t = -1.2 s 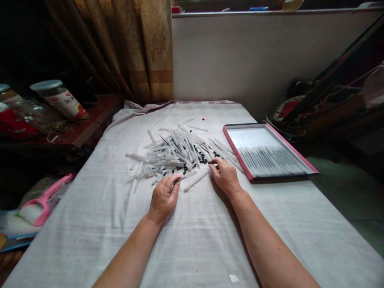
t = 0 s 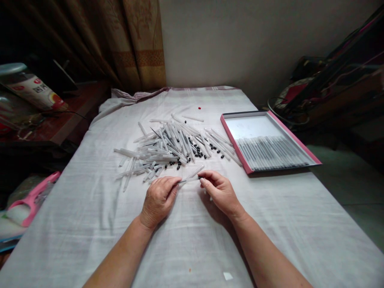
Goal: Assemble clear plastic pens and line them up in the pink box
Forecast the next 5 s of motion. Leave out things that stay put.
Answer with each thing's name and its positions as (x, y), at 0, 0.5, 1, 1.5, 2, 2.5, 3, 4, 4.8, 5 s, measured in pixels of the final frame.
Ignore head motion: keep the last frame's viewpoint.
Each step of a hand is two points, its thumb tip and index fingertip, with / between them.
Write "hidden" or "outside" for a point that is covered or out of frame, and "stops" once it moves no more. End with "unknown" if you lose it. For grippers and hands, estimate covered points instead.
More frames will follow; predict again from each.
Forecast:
clear plastic pen: (187, 181) (188, 183) (188, 182) (187, 182) (187, 182) (187, 183) (187, 183) (194, 178) stops
clear pen cap: hidden hidden hidden hidden hidden hidden hidden (156, 172) (164, 178) (172, 178)
left hand: (177, 186)/(182, 180) (179, 188)/(184, 182) (178, 187)/(184, 181) (178, 187)/(183, 181) (178, 187)/(182, 181) (178, 187)/(183, 182) (178, 188)/(183, 182) (158, 175)/(158, 172) (166, 178)/(166, 175) (170, 181)/(172, 176)
right hand: (202, 180)/(197, 176) (201, 178)/(201, 188) (202, 179)/(201, 185) (201, 179)/(201, 188) (201, 181)/(200, 183) (201, 183)/(200, 182) (201, 182)/(201, 188) (205, 181)/(199, 179) (208, 179)/(202, 177) (207, 181)/(202, 180)

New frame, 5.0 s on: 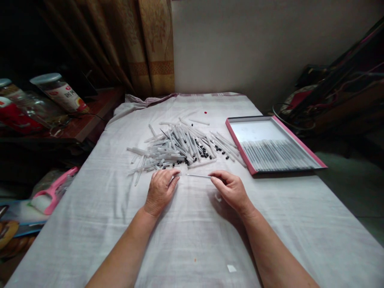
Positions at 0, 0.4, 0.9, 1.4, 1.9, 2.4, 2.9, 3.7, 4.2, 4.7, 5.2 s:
clear plastic pen: (203, 176) (198, 181) (198, 183) (197, 180) (304, 149) (298, 149) (296, 149) hidden hidden hidden hidden
clear plastic pen: (202, 163) (202, 163) (202, 163) (202, 163) (202, 163) (202, 163) (202, 163) (202, 163) (199, 166) (182, 179) (169, 171)
clear pen cap: (179, 174) (187, 180) (189, 182) (188, 178) hidden hidden hidden hidden hidden hidden hidden
left hand: (178, 177)/(179, 173) (183, 182)/(186, 179) (186, 183)/(190, 181) (184, 181)/(187, 173) (185, 182)/(189, 177) (185, 182)/(189, 178) (185, 182)/(189, 178) (186, 181)/(190, 178) (186, 183)/(190, 180) (175, 172)/(179, 171) (173, 172)/(177, 171)
right hand: (212, 178)/(207, 177) (208, 183)/(203, 182) (206, 186)/(200, 186) (209, 183)/(203, 182) (304, 152)/(304, 151) (303, 152)/(303, 152) (299, 152)/(299, 154) (254, 146)/(250, 145) (210, 165)/(210, 163) (191, 181)/(191, 181) (198, 159)/(199, 159)

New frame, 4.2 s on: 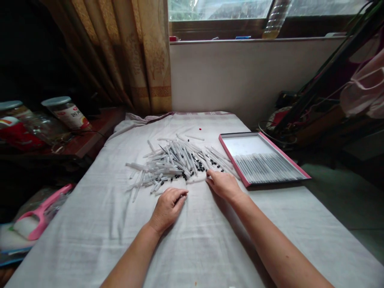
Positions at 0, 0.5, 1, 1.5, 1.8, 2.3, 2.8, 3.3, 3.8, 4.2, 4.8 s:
clear plastic pen: (197, 180) (181, 193) (168, 185) (180, 190) (183, 189) (183, 188) (184, 191) (185, 189) (186, 189) (187, 190) (191, 193)
thin black ink refill: hidden hidden hidden (198, 162) (208, 168) (203, 183) (197, 186) (188, 189) hidden hidden hidden
black pen end plug: hidden hidden hidden hidden hidden (221, 170) (221, 170) (221, 170) (223, 170) (213, 175) (197, 191)
left hand: (185, 197)/(189, 194) (174, 186)/(178, 185) (172, 186)/(176, 185) (181, 193)/(183, 188) (181, 193)/(184, 188) (180, 192)/(184, 187) (183, 194)/(187, 189) (184, 193)/(187, 189) (183, 193)/(187, 189) (185, 195)/(188, 190) (188, 197)/(190, 193)
right hand: (208, 179)/(208, 176) (190, 194)/(190, 195) (195, 173)/(197, 172) (202, 169)/(202, 171) (215, 171)/(214, 171) (224, 172)/(224, 175) (214, 177)/(213, 179) (195, 192)/(189, 185) (226, 172)/(222, 169) (214, 179)/(213, 178) (200, 194)/(197, 193)

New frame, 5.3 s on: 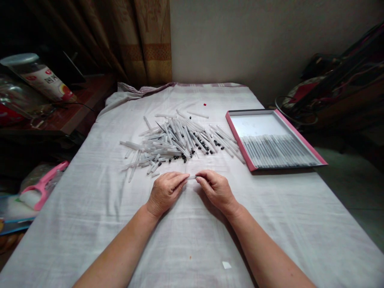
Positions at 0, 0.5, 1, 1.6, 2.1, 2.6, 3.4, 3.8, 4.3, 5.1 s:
clear plastic pen: (191, 178) (192, 179) (193, 180) (192, 179) (192, 180) (191, 177) (191, 176) (192, 174) (190, 182) (200, 172)
left hand: (186, 182)/(191, 177) (187, 182)/(192, 177) (188, 183)/(192, 178) (188, 183)/(193, 178) (187, 183)/(192, 178) (183, 179)/(180, 179) (176, 174)/(174, 186) (178, 175)/(177, 176) (188, 184)/(188, 183) (155, 175)/(158, 172)
right hand: (198, 177)/(195, 179) (199, 177)/(198, 185) (199, 178)/(197, 186) (200, 178)/(199, 185) (199, 179)/(199, 187) (207, 173)/(206, 182) (211, 171)/(209, 179) (211, 170)/(208, 178) (195, 187)/(191, 181) (203, 176)/(199, 174)

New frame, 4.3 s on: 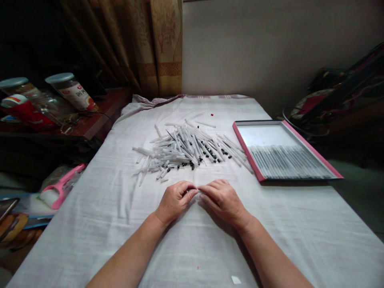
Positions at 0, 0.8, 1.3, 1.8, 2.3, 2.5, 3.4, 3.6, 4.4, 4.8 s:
clear plastic pen: (198, 189) (207, 180) (205, 183) (201, 189) (200, 186) (200, 189) (201, 185) (235, 165) (255, 156) (255, 156)
clear pen cap: (164, 181) (164, 176) (180, 178) (182, 178) (191, 182) (194, 187) (194, 182) (229, 158) hidden hidden
left hand: (196, 190)/(196, 190) (164, 180)/(167, 177) (186, 177)/(181, 175) (185, 175)/(182, 173) (192, 180)/(190, 180) (194, 190)/(194, 189) (193, 185)/(193, 178) (189, 181)/(188, 171) (192, 186)/(194, 183) (193, 187)/(195, 184)
right hand: (203, 194)/(199, 188) (211, 184)/(207, 181) (210, 187)/(204, 183) (206, 193)/(199, 189) (206, 191)/(200, 187) (206, 193)/(202, 191) (208, 188)/(202, 188) (238, 170)/(232, 167) (254, 156)/(252, 156) (256, 159)/(254, 159)

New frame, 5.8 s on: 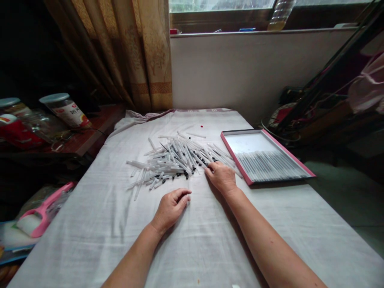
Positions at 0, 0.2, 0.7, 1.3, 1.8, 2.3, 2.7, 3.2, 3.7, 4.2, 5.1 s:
clear plastic pen barrel: (204, 166) (209, 163) (192, 181) hidden hidden hidden (184, 169) (186, 168) (185, 169) stops
thin black ink refill: hidden hidden hidden hidden hidden hidden hidden (204, 170) (209, 153) (209, 157) (189, 166)
left hand: (188, 197)/(192, 194) (188, 197)/(192, 194) (185, 192)/(185, 182) (148, 174)/(150, 174) (160, 176)/(163, 172) (174, 176)/(176, 173) (181, 173)/(182, 167) (181, 177)/(183, 172) (179, 174)/(181, 169) (178, 173)/(181, 169) (181, 176)/(182, 172)
right hand: (207, 168)/(208, 169) (214, 166)/(213, 167) (207, 171)/(205, 173) (172, 163)/(174, 161) (190, 174)/(184, 170) (217, 164)/(212, 164) (212, 172)/(208, 170) (211, 172)/(210, 174) (226, 147)/(226, 151) (228, 146)/(227, 151) (202, 171)/(196, 152)

